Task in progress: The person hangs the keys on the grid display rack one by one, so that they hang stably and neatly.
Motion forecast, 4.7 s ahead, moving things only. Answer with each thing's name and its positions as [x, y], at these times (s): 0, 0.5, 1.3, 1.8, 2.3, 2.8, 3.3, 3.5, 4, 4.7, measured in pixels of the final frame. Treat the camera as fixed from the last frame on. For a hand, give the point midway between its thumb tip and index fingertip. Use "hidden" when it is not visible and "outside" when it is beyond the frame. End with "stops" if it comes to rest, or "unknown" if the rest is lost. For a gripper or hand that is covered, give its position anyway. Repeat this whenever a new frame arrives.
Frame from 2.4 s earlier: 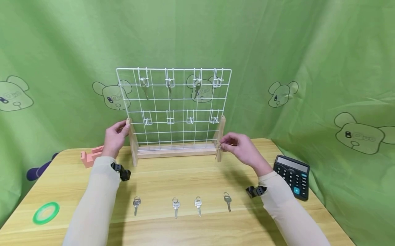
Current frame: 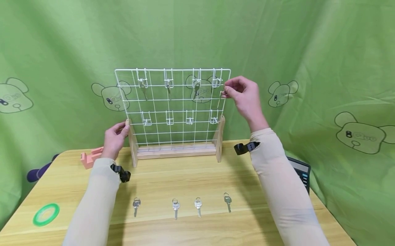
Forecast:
silver key with ring: [221, 98] [221, 91] [218, 89] stops
right hand: [234, 87] [236, 81] [235, 84] [232, 101] [213, 132] [190, 157] [167, 177] [160, 184] [148, 196] [147, 200]

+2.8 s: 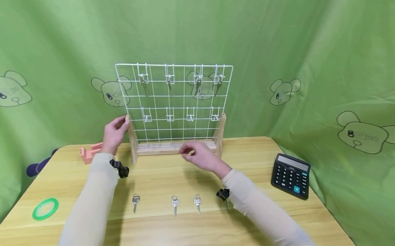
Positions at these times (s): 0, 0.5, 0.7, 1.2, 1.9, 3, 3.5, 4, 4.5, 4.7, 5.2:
silver key with ring: [135, 202] [135, 202] [135, 202] [135, 202] [135, 203] [138, 203] [147, 189] [148, 174] [148, 160] [148, 156] [146, 147]
right hand: [191, 154] [167, 174] [160, 181] [148, 193] [147, 197] [151, 194] [156, 181] [158, 169] [159, 154] [159, 149] [157, 140]

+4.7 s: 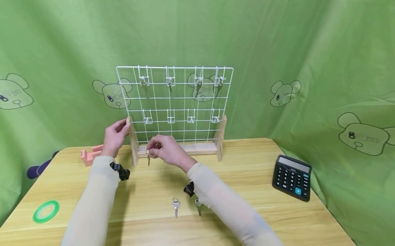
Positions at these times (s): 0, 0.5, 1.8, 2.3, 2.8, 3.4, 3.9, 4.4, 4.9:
silver key with ring: [149, 157] [147, 149] [146, 131] [147, 129] stops
right hand: [160, 151] [158, 142] [157, 125] [160, 124] [159, 129] [164, 143] [174, 153] [183, 167] [187, 180]

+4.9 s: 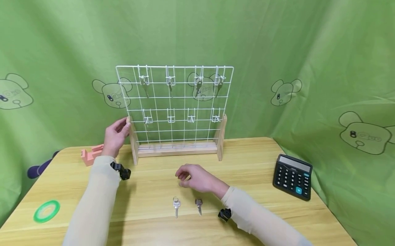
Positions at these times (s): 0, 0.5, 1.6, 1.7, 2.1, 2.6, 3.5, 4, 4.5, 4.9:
silver key with ring: [177, 206] [177, 206] [176, 207] [177, 207] [178, 208] [178, 199] [174, 178] [174, 170] [174, 154] [173, 147]
right hand: [187, 179] [187, 190] [185, 198] [186, 198] [187, 198] [187, 190] [185, 173] [184, 164] [185, 149] [185, 142]

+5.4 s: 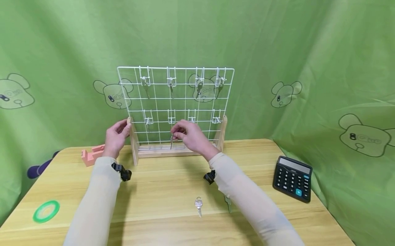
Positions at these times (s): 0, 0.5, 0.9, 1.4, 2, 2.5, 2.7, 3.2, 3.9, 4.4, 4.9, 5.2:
silver key with ring: [172, 141] [171, 131] [172, 129] stops
right hand: [183, 134] [183, 126] [183, 124] [183, 124] [189, 134] [196, 152] [199, 161] [207, 185] [209, 198] stops

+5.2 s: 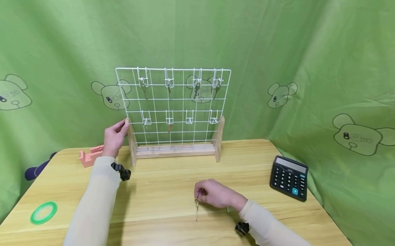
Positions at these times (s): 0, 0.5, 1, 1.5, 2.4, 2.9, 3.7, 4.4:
silver key with ring: [197, 208] [196, 199] [197, 186] [198, 168] [192, 149] [192, 136] [192, 128] [190, 127]
right hand: [207, 198] [207, 192] [207, 179] [208, 163] [203, 143] [202, 131] [203, 123] [203, 124]

